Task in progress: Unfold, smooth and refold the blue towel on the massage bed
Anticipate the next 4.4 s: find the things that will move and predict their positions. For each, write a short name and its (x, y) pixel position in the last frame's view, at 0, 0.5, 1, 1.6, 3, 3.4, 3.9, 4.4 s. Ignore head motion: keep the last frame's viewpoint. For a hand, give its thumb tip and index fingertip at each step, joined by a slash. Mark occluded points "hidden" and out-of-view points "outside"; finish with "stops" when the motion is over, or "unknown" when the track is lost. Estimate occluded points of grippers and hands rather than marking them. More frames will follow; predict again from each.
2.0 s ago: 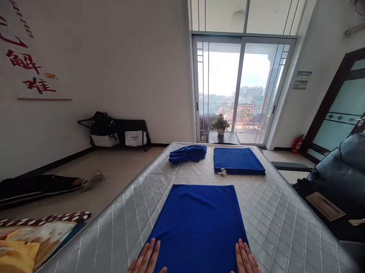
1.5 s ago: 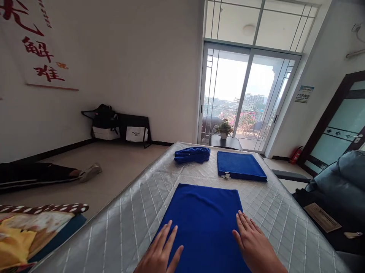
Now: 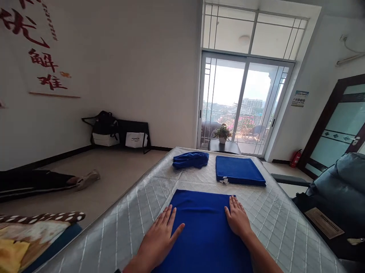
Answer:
left hand: (185, 226)/(178, 209) (232, 208)/(228, 197) (186, 199)/(185, 190) (185, 200)/(185, 191) (191, 198)/(189, 189) (190, 198)/(187, 189) (206, 198)/(199, 189) (225, 207)/(222, 196)

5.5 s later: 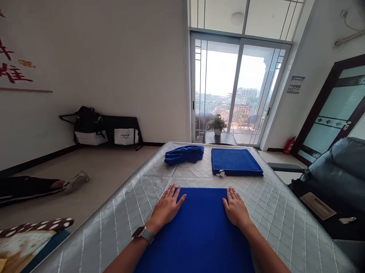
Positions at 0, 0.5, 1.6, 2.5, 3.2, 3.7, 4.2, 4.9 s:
left hand: (184, 198)/(181, 187) (226, 199)/(222, 189) (184, 196)/(179, 186) (183, 196)/(178, 186) (206, 208)/(203, 194) (182, 203)/(178, 191) (181, 204)/(178, 192) (225, 204)/(221, 192)

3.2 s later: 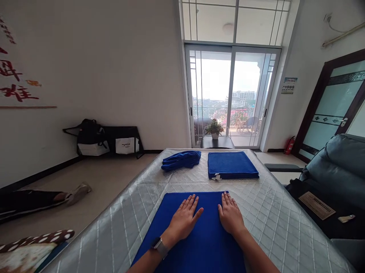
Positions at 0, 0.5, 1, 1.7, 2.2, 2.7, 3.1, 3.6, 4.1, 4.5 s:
left hand: (200, 212)/(198, 198) (177, 209)/(174, 196) (176, 209)/(174, 198) (218, 207)/(216, 195) (181, 205)/(177, 194) (175, 202)/(172, 193) (175, 203)/(171, 193) (181, 205)/(177, 193) (211, 215)/(208, 200) (175, 214)/(171, 201)

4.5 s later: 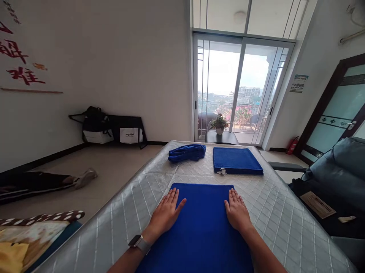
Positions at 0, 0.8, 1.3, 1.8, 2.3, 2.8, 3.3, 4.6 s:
left hand: (183, 203)/(178, 190) (184, 202)/(177, 190) (183, 204)/(179, 191) (228, 224)/(227, 205) (177, 220)/(176, 202) (177, 217)/(174, 201) (177, 218)/(175, 201) (198, 196)/(198, 186)
right hand: (226, 201)/(230, 191) (224, 207)/(227, 195) (225, 210)/(229, 198) (226, 211)/(229, 198) (226, 210)/(229, 198) (225, 210)/(229, 198) (223, 195)/(227, 186) (224, 195)/(228, 187)

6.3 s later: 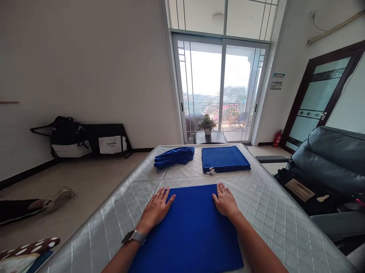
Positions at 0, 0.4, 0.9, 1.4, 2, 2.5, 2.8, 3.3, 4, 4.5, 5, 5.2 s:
left hand: (171, 202)/(172, 192) (198, 191)/(192, 184) (216, 187)/(213, 182) (172, 186)/(170, 183) (170, 188)/(168, 184) (176, 191)/(173, 182) (221, 216)/(221, 197) (179, 212)/(172, 199) (169, 213)/(163, 200) (211, 234)/(210, 210) (178, 243)/(175, 219) (150, 258)/(152, 230)
right hand: (213, 195)/(218, 185) (214, 195)/(218, 185) (216, 195)/(218, 186) (215, 194)/(218, 185) (214, 195)/(218, 185) (213, 203)/(217, 192) (216, 206)/(216, 193) (215, 203)/(218, 192) (213, 218)/(218, 204) (216, 223)/(218, 207) stops

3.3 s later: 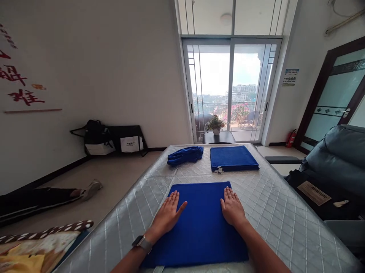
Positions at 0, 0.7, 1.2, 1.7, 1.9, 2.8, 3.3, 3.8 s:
left hand: (188, 206)/(182, 194) (179, 207)/(173, 194) (217, 228)/(216, 206) (186, 233)/(185, 212) (163, 243)/(164, 219) (214, 270)/(219, 248) unknown
right hand: (221, 200)/(224, 190) (219, 214)/(224, 201) (221, 218)/(224, 204) (222, 217)/(225, 203) (221, 217)/(225, 203) (222, 243)/(229, 225) (221, 244)/(230, 224) (222, 219)/(227, 204)

